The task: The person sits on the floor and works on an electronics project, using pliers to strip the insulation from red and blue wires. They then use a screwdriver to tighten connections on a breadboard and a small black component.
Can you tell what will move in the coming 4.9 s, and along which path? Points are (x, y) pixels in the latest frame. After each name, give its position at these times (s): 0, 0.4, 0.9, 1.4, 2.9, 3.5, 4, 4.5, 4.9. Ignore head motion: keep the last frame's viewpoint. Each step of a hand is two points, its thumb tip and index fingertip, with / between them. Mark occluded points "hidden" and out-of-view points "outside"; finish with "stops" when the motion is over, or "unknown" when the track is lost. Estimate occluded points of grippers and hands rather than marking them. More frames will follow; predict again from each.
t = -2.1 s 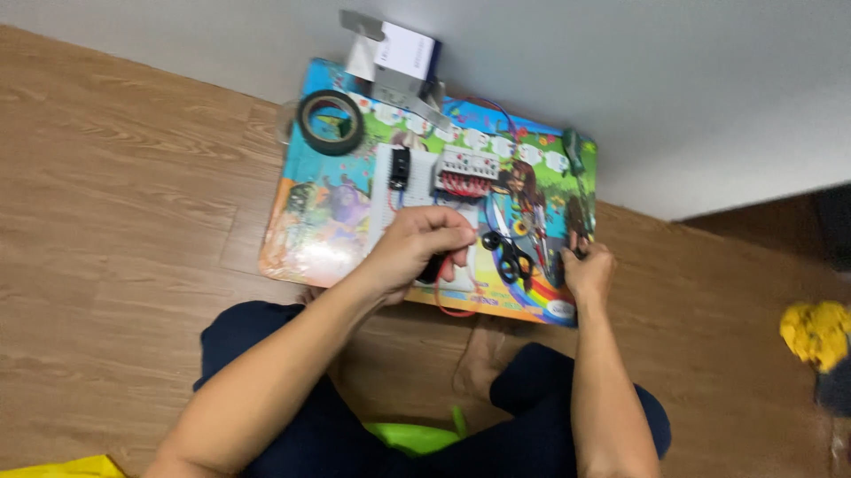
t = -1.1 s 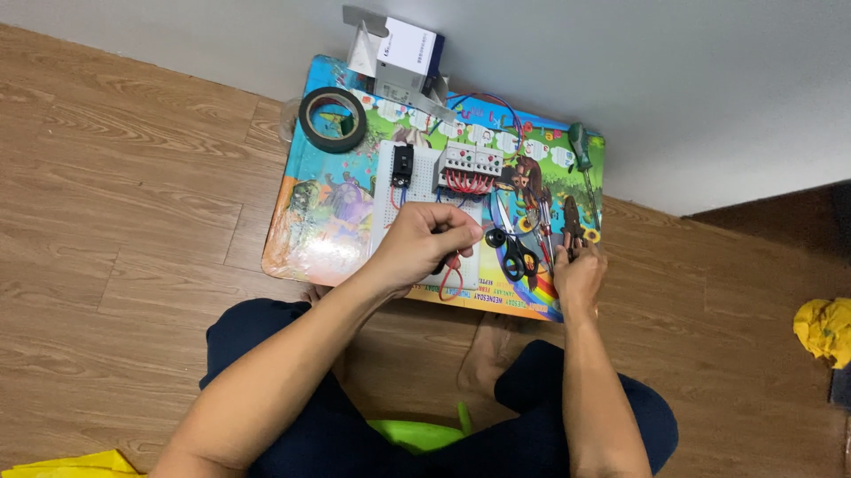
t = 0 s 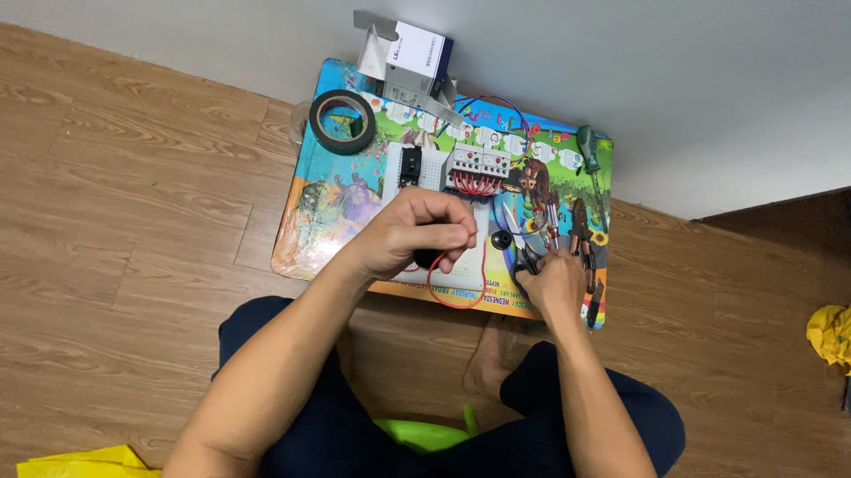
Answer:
black-handled scissors: (523, 248) (539, 301) (614, 269) (573, 243) (610, 260) (607, 267) (596, 255) (591, 258) (583, 267)
red wire: (449, 304) (440, 265) (530, 225) (537, 227) (553, 246) (548, 241) (497, 273) (545, 237) (500, 272)
small black cylindrical component: (428, 256) (432, 247) (479, 225) (497, 227) (528, 237) hidden hidden hidden hidden
left hand: (468, 233)/(473, 241) (476, 217)/(478, 221) (523, 226)/(517, 231) (533, 229)/(532, 231) (547, 244)/(548, 245) (543, 236)/(544, 240) (533, 238)/(530, 237) (540, 240)/(542, 236) (542, 236)/(543, 234)
right hand: (524, 274)/(538, 274) (546, 331)/(567, 331) (592, 318)/(572, 292) (567, 318)/(521, 306) (556, 286)/(545, 315) (543, 288)/(541, 300) (541, 299)/(573, 298) (526, 295)/(561, 310) (523, 304)/(546, 312)

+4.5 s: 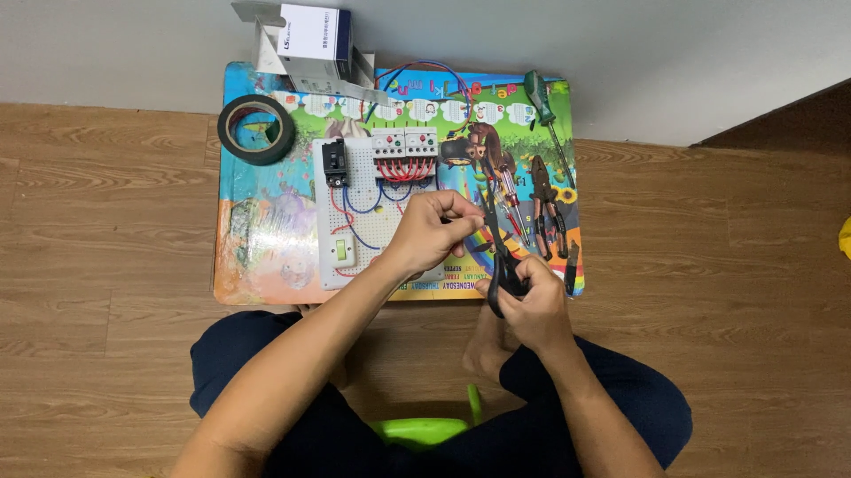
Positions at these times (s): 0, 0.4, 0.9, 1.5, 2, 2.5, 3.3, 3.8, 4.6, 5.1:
black-handled scissors: (500, 250) (504, 256) (501, 259) (507, 264) (505, 267) (514, 263) (503, 253) (500, 261) (504, 261) (512, 253)
red wire: (484, 218) (439, 267) (486, 225) (489, 223) (454, 302) (463, 310) (457, 318) (464, 306) (460, 300) (467, 297)
small black cylindrical component: hidden hidden (456, 224) (455, 227) (453, 230) (455, 244) (457, 268) hidden hidden hidden
left hand: (478, 223)/(481, 217) (477, 219)/(480, 215) (484, 226)/(484, 221) (478, 218)/(482, 221) (481, 236)/(486, 236) (482, 231)/(486, 235) (486, 242)/(493, 243) (485, 238)/(493, 237) (490, 238)/(493, 241) (490, 243)/(494, 249)
right hand: (480, 283)/(521, 292) (482, 291)/(510, 294) (484, 290)/(508, 300) (488, 296)/(507, 298) (486, 288)/(500, 297) (512, 282)/(498, 300) (468, 286)/(519, 285) (479, 292)/(485, 288) (494, 288)/(484, 294) (495, 272)/(496, 286)

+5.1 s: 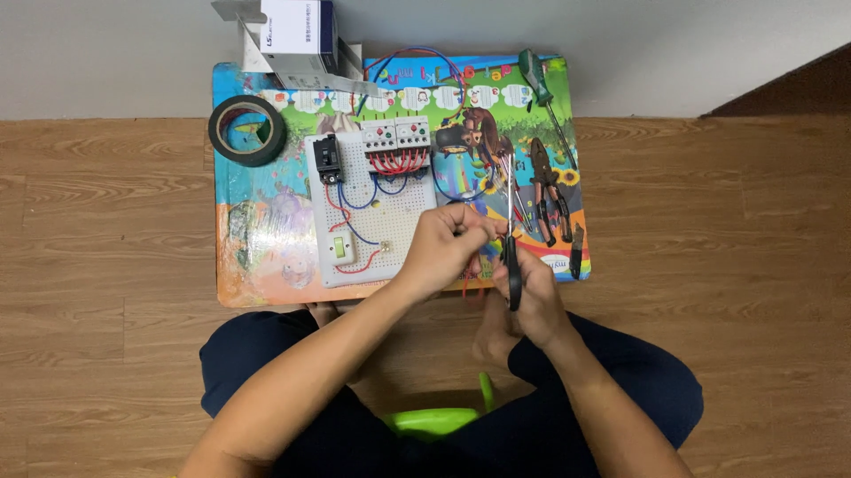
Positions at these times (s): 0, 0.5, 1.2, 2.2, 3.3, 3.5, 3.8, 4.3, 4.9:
black-handled scissors: (511, 242) (503, 241) (501, 244) (500, 254) (536, 228) (520, 226) (525, 224) (559, 203) (509, 162)
red wire: (465, 289) (466, 292) (466, 290) (432, 293) (450, 261) (438, 266) (439, 263) (399, 247) (396, 220)
blue wire: (445, 194) (445, 194) (445, 194) (445, 194) (445, 194) (445, 194) (445, 194) (445, 194) (410, 205)
small black cylindrical component: hidden hidden hidden (438, 246) (430, 232) (420, 238) (388, 245) (390, 249) (393, 237)
left hand: (487, 233)/(491, 238) (486, 229)/(493, 230) (485, 229)/(495, 229) (473, 229)/(473, 234) (455, 193)/(459, 194) (443, 196)/(448, 198) (410, 209)/(415, 212) (407, 208)/(412, 209) (381, 186)/(389, 184)
right hand: (494, 262)/(497, 276) (491, 286)/(523, 270) (479, 280)/(513, 284) (502, 267)/(507, 296) (507, 239)/(496, 258) (487, 249)/(479, 253) (490, 253)/(493, 250) (525, 208)/(512, 227) (495, 188)/(504, 190)

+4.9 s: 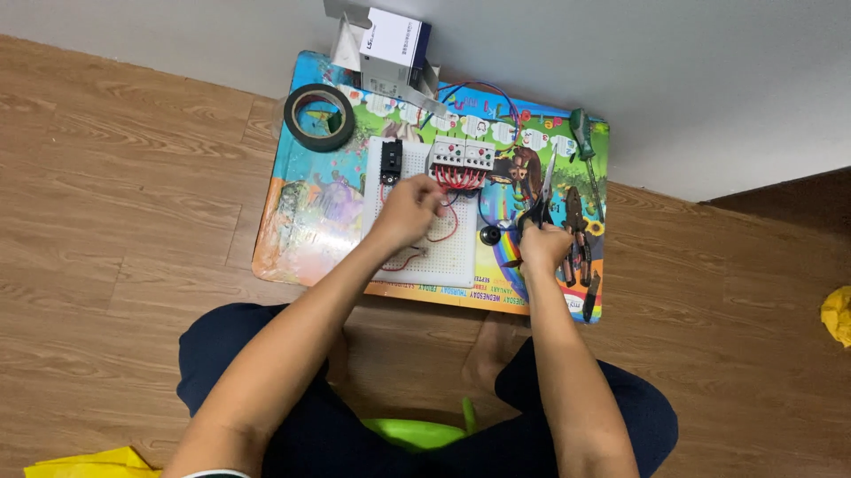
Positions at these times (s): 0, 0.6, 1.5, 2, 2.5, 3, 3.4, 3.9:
black-handled scissors: (544, 202) (622, 238) (620, 244) (611, 293) (581, 310) (587, 285) (613, 258) (536, 291)
blue wire: (484, 216) (525, 257) (662, 227) (700, 222) (648, 297) (670, 225) (676, 216) (602, 216)
small black cylindrical component: (456, 242) (466, 231) (484, 266) (496, 279) (500, 279) (497, 278) (494, 267) (482, 231)
left hand: (440, 195)/(446, 195) (508, 221)/(506, 201) (528, 263)/(542, 259) (538, 284)/(550, 287) (533, 290)/(534, 306) (529, 281)/(542, 277) (529, 268)/(542, 266) (524, 231)/(512, 244)
right hand: (526, 222)/(532, 226) (562, 237)/(564, 246) (567, 254)/(574, 251) (538, 291)/(550, 264) (534, 289)/(548, 272) (539, 279)/(544, 280) (555, 272)/(556, 284) (548, 316)/(508, 350)

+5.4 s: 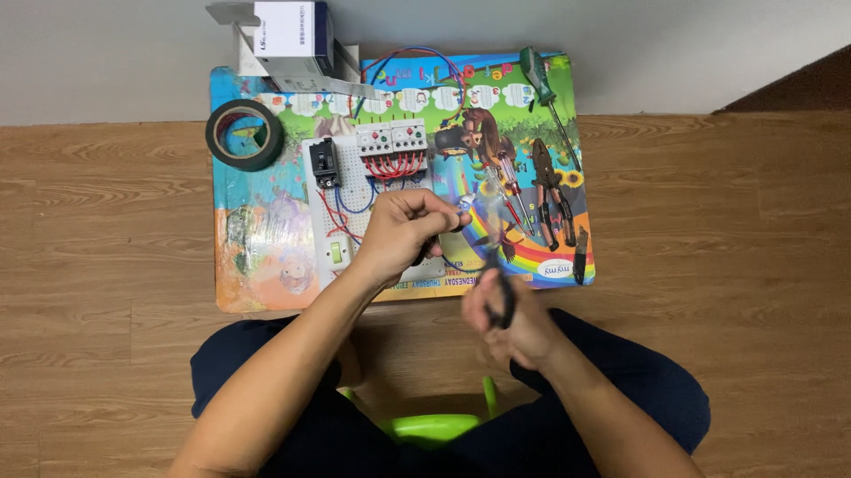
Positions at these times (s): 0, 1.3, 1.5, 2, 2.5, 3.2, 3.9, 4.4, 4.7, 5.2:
black-handled scissors: (495, 263) (593, 273) (578, 292) (595, 298) (585, 302) (574, 271) (579, 266) (575, 197) (549, 164) (543, 159)
blue wire: (463, 270) (449, 313) (432, 328) (480, 284) (437, 370) (419, 371) (435, 389) (361, 288) (313, 276) (317, 279)
small black cylindrical component: (425, 248) (410, 270) (414, 281) (425, 283) (417, 273) (420, 279) (344, 253) (294, 236) (226, 238) (253, 245)
left hand: (453, 222)/(459, 218) (451, 287)/(459, 281) (455, 300)/(463, 298) (471, 291)/(475, 290) (452, 286)/(459, 290) (457, 289)/(460, 290) (454, 284)/(459, 296) (309, 189)/(315, 194) (225, 181)/(237, 183) (260, 202)/(267, 197)
right hand: (483, 267)/(470, 325) (496, 269)/(496, 249) (470, 298)/(475, 280) (489, 279)/(495, 270) (484, 275)/(491, 252) (480, 273)/(485, 275) (480, 274)/(478, 263) (554, 220)/(560, 248) (553, 183)/(577, 184) (536, 177)/(574, 175)

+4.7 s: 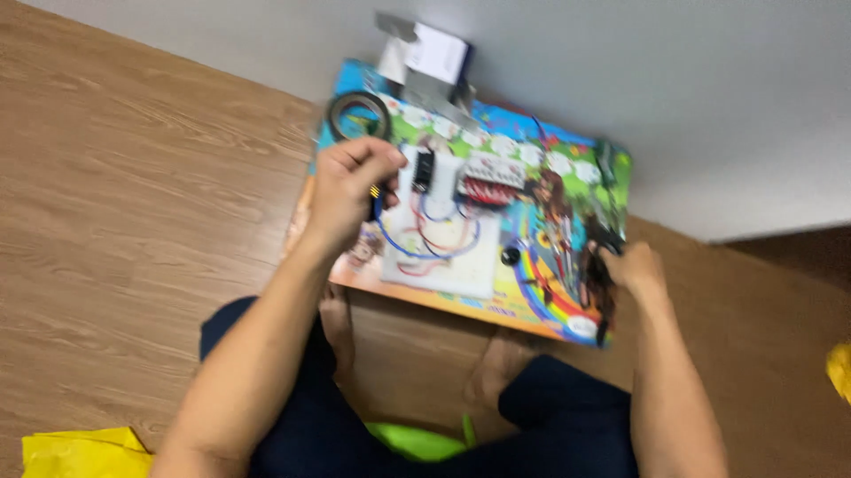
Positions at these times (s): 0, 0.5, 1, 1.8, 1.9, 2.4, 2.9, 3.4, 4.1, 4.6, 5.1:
black-handled scissors: (601, 236) (592, 231) (580, 231) (582, 225) (577, 229) (586, 222) stops
blue wire: (432, 256) (444, 259) (445, 244) (473, 268) (473, 265) (508, 226) (575, 230) (554, 261) hidden hidden hidden
small black cylindrical component: (374, 200) (400, 213) (422, 226) (456, 244) (459, 247) (469, 262) (485, 231) (525, 243) (527, 217) (502, 214) (483, 210)
left hand: (399, 155)/(402, 160) (425, 181)/(430, 180) (421, 187)/(422, 189) (481, 224)/(481, 214) (485, 226)/(487, 218) (504, 232)/(505, 224) (482, 215)/(508, 191) (516, 235)/(517, 220) (526, 223)/(532, 201) (501, 224)/(504, 195) (485, 236)/(494, 188)
right hand: (600, 252)/(617, 261) (584, 244)/(612, 252) (574, 242)/(601, 258) (581, 254)/(604, 249) (581, 255)/(604, 251) (483, 256)/(490, 244) (570, 253)/(583, 242) (545, 266)/(550, 259) (557, 248)/(558, 243) (577, 236)/(575, 231) (566, 236)/(574, 225)

